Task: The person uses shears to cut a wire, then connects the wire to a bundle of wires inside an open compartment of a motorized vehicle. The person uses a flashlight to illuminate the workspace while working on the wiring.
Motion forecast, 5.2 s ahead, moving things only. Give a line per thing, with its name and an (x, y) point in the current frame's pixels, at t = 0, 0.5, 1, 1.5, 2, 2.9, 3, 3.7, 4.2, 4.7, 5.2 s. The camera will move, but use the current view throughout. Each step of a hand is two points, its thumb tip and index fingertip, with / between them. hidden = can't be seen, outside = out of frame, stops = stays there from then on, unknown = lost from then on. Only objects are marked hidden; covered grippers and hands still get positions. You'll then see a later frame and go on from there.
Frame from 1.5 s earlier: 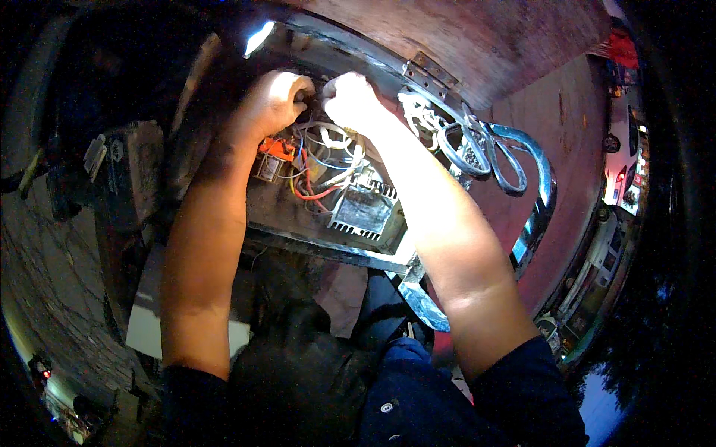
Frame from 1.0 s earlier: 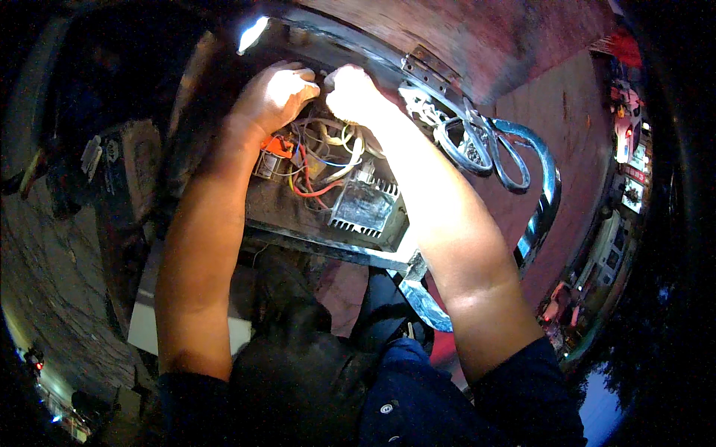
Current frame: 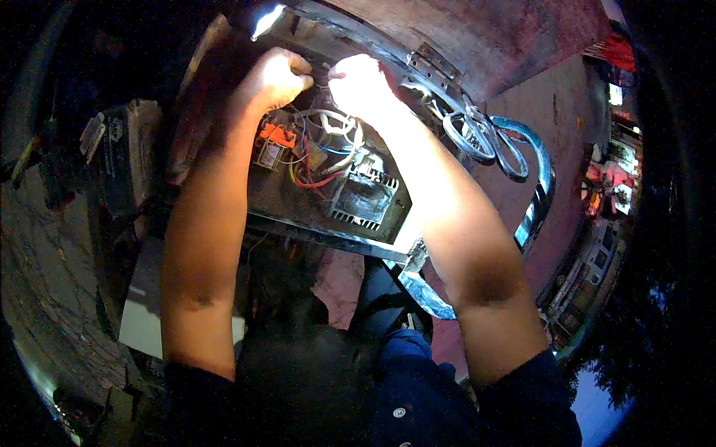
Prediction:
thin orange wire with metal terminal: hidden (338, 90) (355, 59) (363, 50) (365, 50) (344, 101) (345, 98) (352, 76) (345, 73) stops
left hand: (311, 81)/(306, 73) (319, 230)/(320, 217) (333, 184)/(320, 160) (338, 199)/(330, 167) (337, 194)/(321, 170) (329, 210)/(321, 213) (327, 207)/(319, 209) (317, 204)/(308, 200) (266, 147)/(262, 145) (253, 116)/(246, 121) (263, 87)/(250, 83)
right hand: (335, 83)/(339, 84) (355, 84)/(340, 83) (356, 70)/(346, 70) (362, 67)/(350, 68) (358, 62)/(351, 66) (360, 134)/(358, 132) (348, 142)/(351, 140) (367, 56)/(347, 61) (356, 60)/(345, 58) (370, 61)/(355, 57) (372, 62)/(356, 60)

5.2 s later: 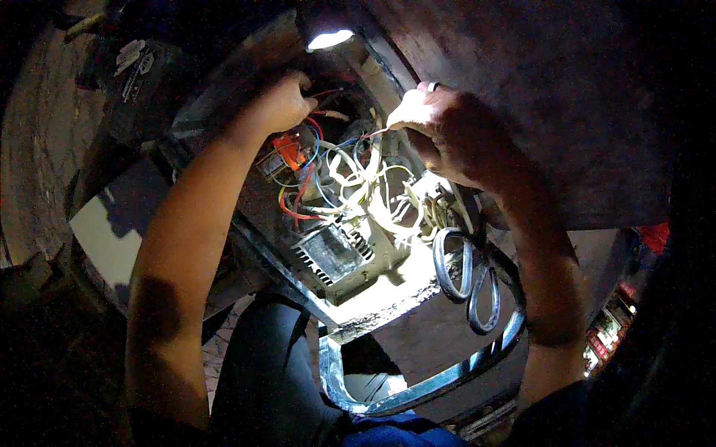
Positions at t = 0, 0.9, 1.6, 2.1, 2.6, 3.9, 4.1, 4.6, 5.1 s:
red wire with connector: (322, 94) (303, 109) (304, 108) (307, 107) stops
thin orange wire with metal terminal: (380, 132) (355, 111) (369, 127) (367, 147) (352, 98) (343, 103) stops
left hand: (313, 98)/(305, 87) (304, 115)/(303, 118) (305, 113)/(305, 113) (309, 113)/(308, 114) (308, 110)/(307, 109) (312, 109)/(312, 110) (313, 108)/(313, 109) stops
right hand: (412, 134)/(398, 124) (363, 114)/(363, 107) (399, 132)/(371, 121) (371, 152)/(379, 148) (353, 120)/(360, 120) (350, 114)/(352, 106) (349, 113)/(353, 109) (348, 115)/(347, 106) (352, 119)/(349, 109)

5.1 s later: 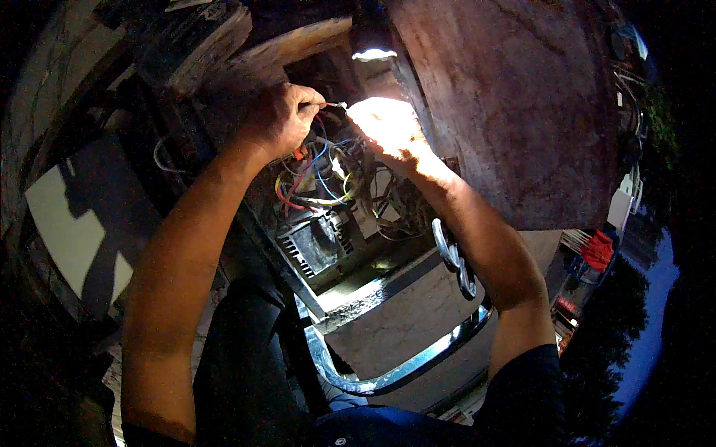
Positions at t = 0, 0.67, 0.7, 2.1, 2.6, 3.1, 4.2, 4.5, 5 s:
red wire with connector: (330, 104) (330, 107) (331, 107) (330, 109) (329, 108) (332, 112) (332, 117) stops
left hand: (317, 106)/(318, 103) (325, 109)/(324, 106) (325, 109)/(324, 106) (322, 108)/(320, 111) (321, 107)/(320, 110) (323, 111)/(322, 111) (326, 116)/(326, 115) stops

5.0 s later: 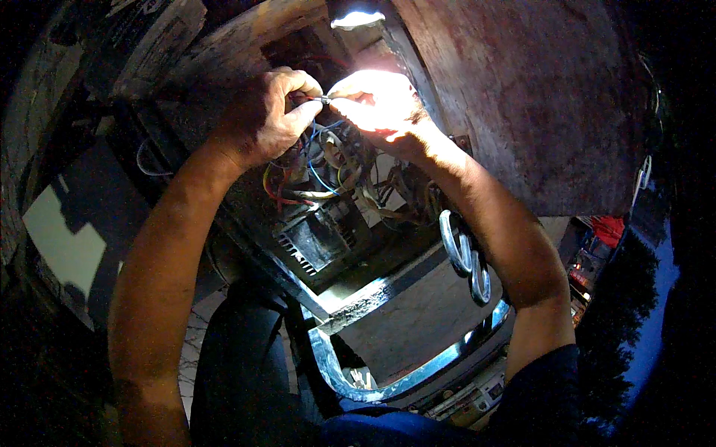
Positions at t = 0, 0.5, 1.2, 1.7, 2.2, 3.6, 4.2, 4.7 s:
black flashlight: (355, 8) (355, 8) (355, 8) (355, 8) (355, 8) (355, 8) outside outside
red wire with connector: (319, 99) (321, 100) (321, 99) (310, 81) hidden hidden hidden hidden
thin orange wire with metal terminal: (331, 101) (331, 102) (332, 99) (344, 93) hidden hidden hidden hidden
left hand: (315, 102)/(314, 98) (316, 104)/(314, 101) (319, 102)/(319, 97) (300, 102)/(310, 70) (242, 268)/(245, 238) (273, 361)/(274, 360) outside outside
right hand: (335, 108)/(336, 99) (337, 113)/(339, 101) (340, 109)/(342, 101) (377, 104)/(368, 91) (552, 273)/(540, 263) (472, 246)/(473, 242) (520, 199)/(526, 197) (520, 195)/(525, 193)

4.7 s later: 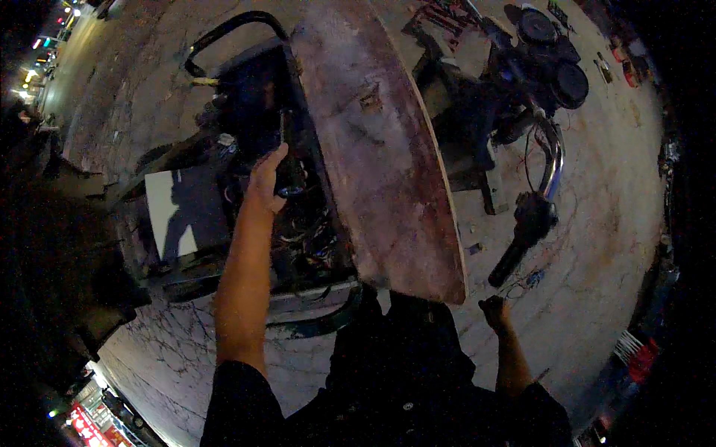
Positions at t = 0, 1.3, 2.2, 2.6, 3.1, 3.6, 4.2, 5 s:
black flashlight: (288, 162) (210, 310) (205, 319) (205, 308) (204, 320) (221, 357) (260, 328) (273, 342)
left hand: (283, 148)/(285, 152) (199, 278)/(213, 271) (194, 291)/(209, 281) (191, 277)/(211, 271) (194, 289)/(211, 280) (209, 325)/(224, 310) (239, 300)/(257, 288) (261, 339)/(273, 332)
right hand: (481, 308)/(487, 307) (443, 307)/(451, 304) (445, 318)/(453, 317) (446, 317)/(455, 318) (446, 318)/(455, 319) (452, 318)/(460, 317) (558, 215)/(558, 224) (534, 53)/(537, 40)

